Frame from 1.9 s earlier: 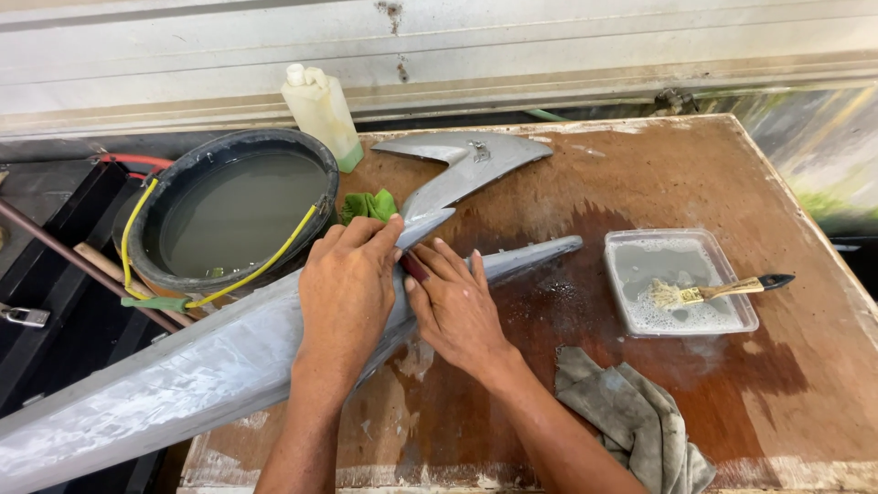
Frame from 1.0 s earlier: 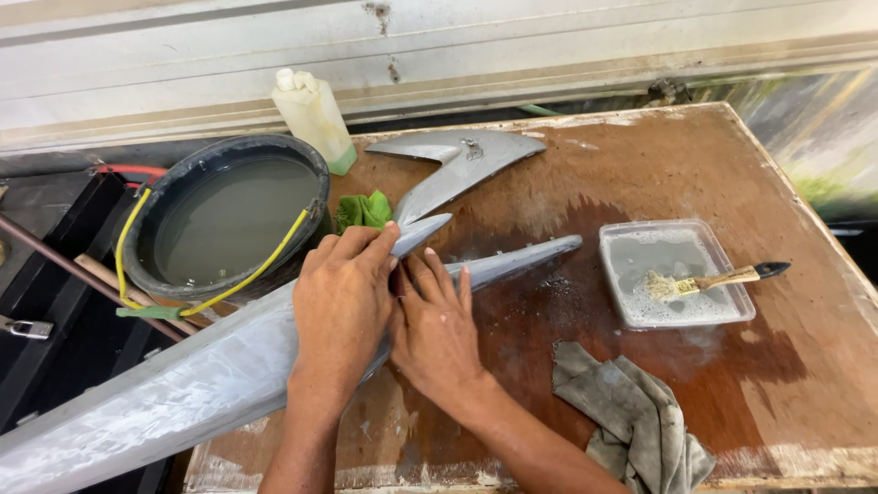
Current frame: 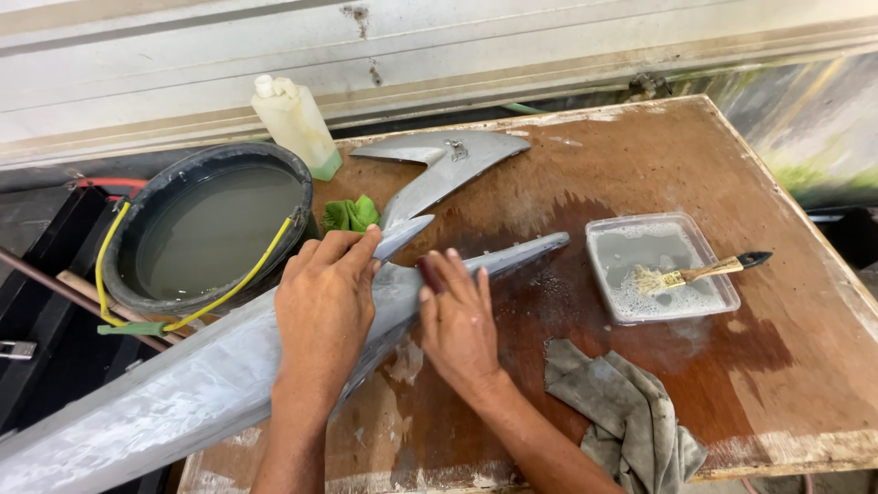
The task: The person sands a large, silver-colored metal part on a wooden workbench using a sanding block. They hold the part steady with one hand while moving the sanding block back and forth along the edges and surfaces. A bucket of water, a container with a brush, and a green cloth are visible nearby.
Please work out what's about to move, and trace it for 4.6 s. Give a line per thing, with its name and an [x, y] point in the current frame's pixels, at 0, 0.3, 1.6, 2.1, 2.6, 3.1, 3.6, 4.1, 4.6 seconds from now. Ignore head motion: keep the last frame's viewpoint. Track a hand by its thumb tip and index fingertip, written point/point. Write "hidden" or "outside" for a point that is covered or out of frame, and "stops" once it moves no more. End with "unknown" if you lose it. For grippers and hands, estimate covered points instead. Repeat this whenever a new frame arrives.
large silver fairing panel: [225, 365] [226, 366] [228, 346] stops
dark red sanding block: [431, 273] [408, 286] [446, 267] [453, 265] [434, 271] [438, 271] [472, 265] [429, 284] [462, 275]
left hand: [375, 262]/[378, 234] [375, 262]/[378, 235] [365, 250]/[370, 225] [362, 259]/[363, 221] [365, 266]/[374, 221] stops
right hand: [420, 294]/[417, 285] [402, 301]/[402, 300] [441, 287]/[439, 257] [449, 282]/[447, 253] [428, 290]/[426, 261] [435, 288]/[432, 262] [464, 279]/[466, 263] [426, 305]/[422, 274] [461, 291]/[456, 278]

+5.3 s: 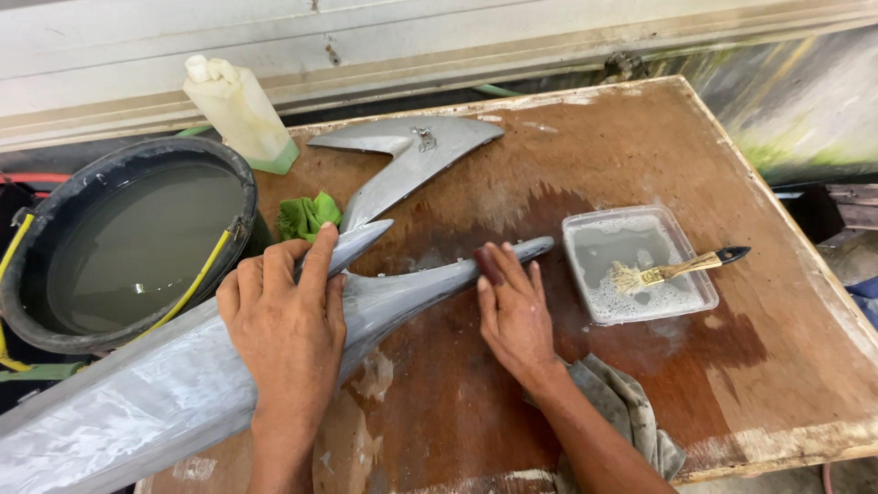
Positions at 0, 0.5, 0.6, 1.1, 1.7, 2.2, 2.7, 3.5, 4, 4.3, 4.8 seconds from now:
large silver fairing panel: [171, 376] [190, 366] [192, 366] [187, 378] [169, 376] [159, 344] [173, 331] [183, 317] [179, 336] [180, 356] [181, 341]
left hand: [336, 274]/[327, 227] [334, 276]/[337, 224] [337, 275]/[337, 222] [356, 279]/[339, 236] [334, 282]/[311, 236] [333, 268]/[301, 215] [326, 256]/[300, 209] [409, 275]/[402, 245] [410, 285]/[393, 263] [409, 294]/[398, 270] [411, 283]/[402, 253]
right hand: [483, 285]/[483, 259] [484, 286]/[484, 258] [483, 287]/[480, 255] [489, 287]/[489, 259] [487, 287]/[485, 269] [475, 278]/[473, 246] [472, 275]/[471, 240] [475, 272]/[472, 237] [476, 277]/[474, 241] stops

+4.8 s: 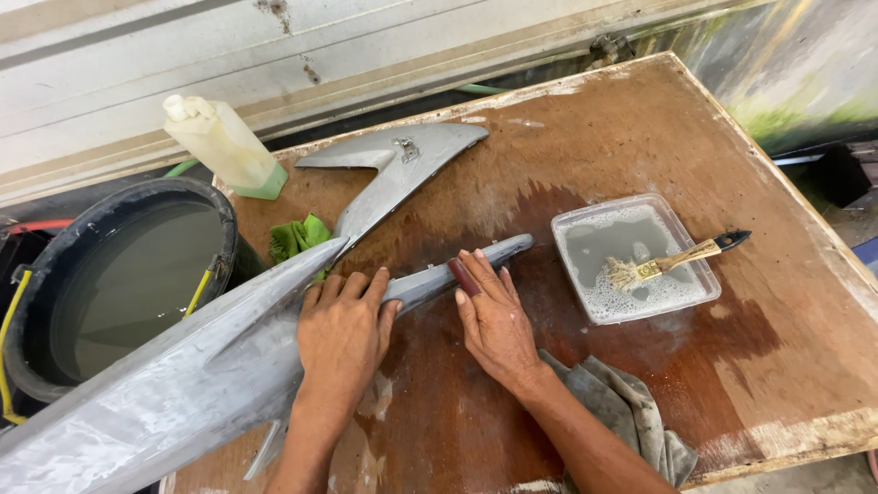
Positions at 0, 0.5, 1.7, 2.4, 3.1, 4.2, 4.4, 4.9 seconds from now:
large silver fairing panel: [162, 384] [176, 385] [173, 385] [177, 388] [176, 379] [188, 375] [186, 376] [178, 381]
dark red sanding block: [464, 276] [471, 272] [479, 266] [475, 270] [502, 260] [478, 268] [483, 268] [487, 265]
left hand: [394, 303]/[383, 273] [395, 302]/[393, 272] [413, 300]/[407, 270] [443, 288]/[447, 260] [446, 285]/[447, 261] [445, 286]/[451, 261] [448, 288]/[452, 262] [457, 279]/[461, 260]
right hand: [461, 295]/[454, 259] [467, 291]/[463, 260] [474, 282]/[471, 251] [468, 289]/[464, 254] [497, 274]/[498, 244] [472, 286]/[469, 251] [476, 286]/[472, 253] [479, 285]/[479, 251]

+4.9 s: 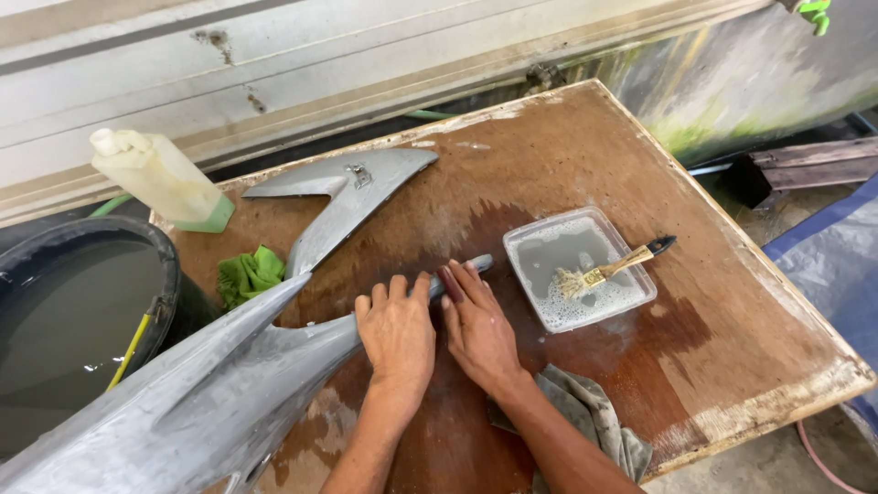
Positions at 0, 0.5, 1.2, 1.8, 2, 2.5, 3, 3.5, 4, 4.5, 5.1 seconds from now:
large silver fairing panel: [123, 432] [115, 434] [117, 429] [132, 420] [121, 398] [116, 393] [132, 389] [136, 379] [150, 387] stops
dark red sanding block: [450, 283] [461, 278] [452, 284] [455, 285] [454, 283] [447, 286] [454, 279] [520, 257] [552, 259] [558, 264] [446, 270]
left hand: [421, 299]/[424, 279] [420, 302]/[428, 275] [424, 299]/[418, 280] [423, 304]/[425, 274] [415, 303]/[421, 272] [416, 297]/[415, 271] [425, 302]/[421, 269] [479, 290]/[468, 272] [546, 301]/[537, 285] [557, 311]/[545, 296] [441, 312]/[431, 292]
right hand: [443, 303]/[441, 270] [454, 296]/[453, 266] [445, 302]/[443, 270] [448, 303]/[447, 274] [449, 301]/[446, 278] [444, 305]/[439, 275] [451, 297]/[448, 275] [513, 274]/[520, 296] [549, 273]/[560, 276] [559, 276]/[570, 280] [440, 287]/[447, 286]

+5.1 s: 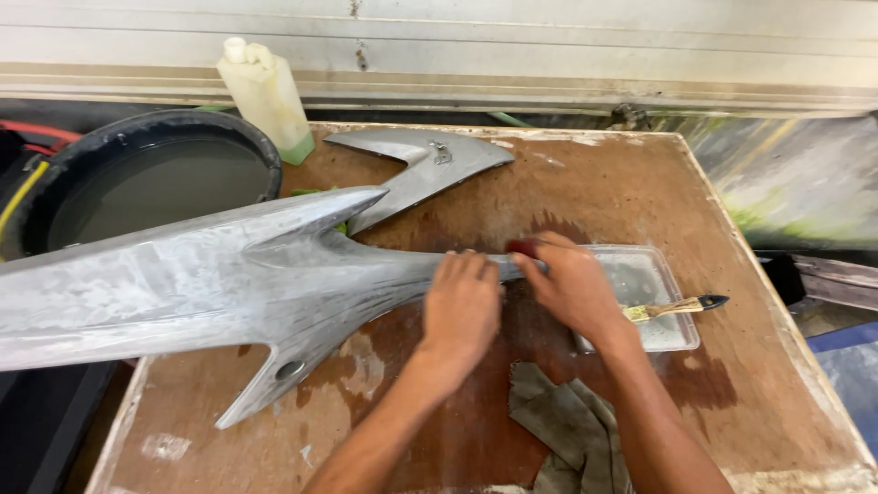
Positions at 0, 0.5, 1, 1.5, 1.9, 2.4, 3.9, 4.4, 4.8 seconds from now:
large silver fairing panel: [199, 291] [199, 286] [198, 291] [195, 294] [195, 298] [194, 291] [193, 293] [184, 290] [176, 288]
dark red sanding block: [523, 247] [383, 243] [440, 255] [554, 266] [592, 286] [595, 278] [532, 266] stops
left hand: [497, 289]/[493, 268] [372, 280]/[367, 247] [429, 296]/[414, 251] [502, 305]/[491, 261] [589, 326]/[589, 299] [585, 323]/[576, 306] [504, 312]/[513, 265] [465, 309]/[459, 261] [503, 318]/[509, 272]
right hand: [515, 260]/[518, 263] [387, 255]/[404, 271] [441, 273]/[454, 287] [548, 284]/[568, 306] [590, 301]/[601, 312] [587, 288]/[603, 302] [526, 283]/[528, 285] [524, 282]/[526, 279] [530, 284]/[528, 277]

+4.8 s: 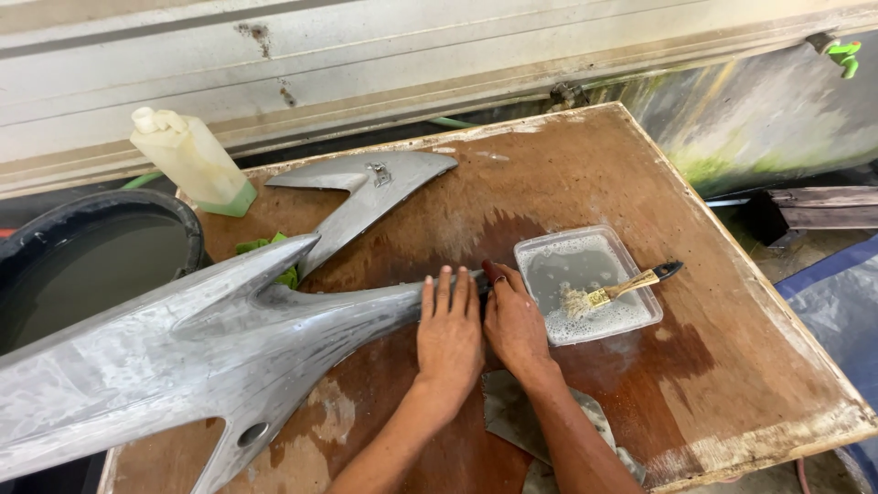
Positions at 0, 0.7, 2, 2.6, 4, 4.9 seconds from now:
large silver fairing panel: [140, 365] [142, 362] [144, 373] [148, 380] [153, 376] [164, 371]
dark red sanding block: [491, 272] [491, 272] [421, 302] [431, 298] [424, 302] [470, 277]
left hand: [474, 331]/[471, 283] [444, 346]/[426, 293] [320, 278]/[290, 229] [295, 272]/[299, 235] [389, 309]/[371, 283] [395, 318]/[371, 284]
right hand: [492, 294]/[491, 285] [492, 297]/[491, 274] [415, 331]/[415, 283] [421, 327]/[427, 279] [408, 337]/[420, 283] [448, 311]/[466, 264]

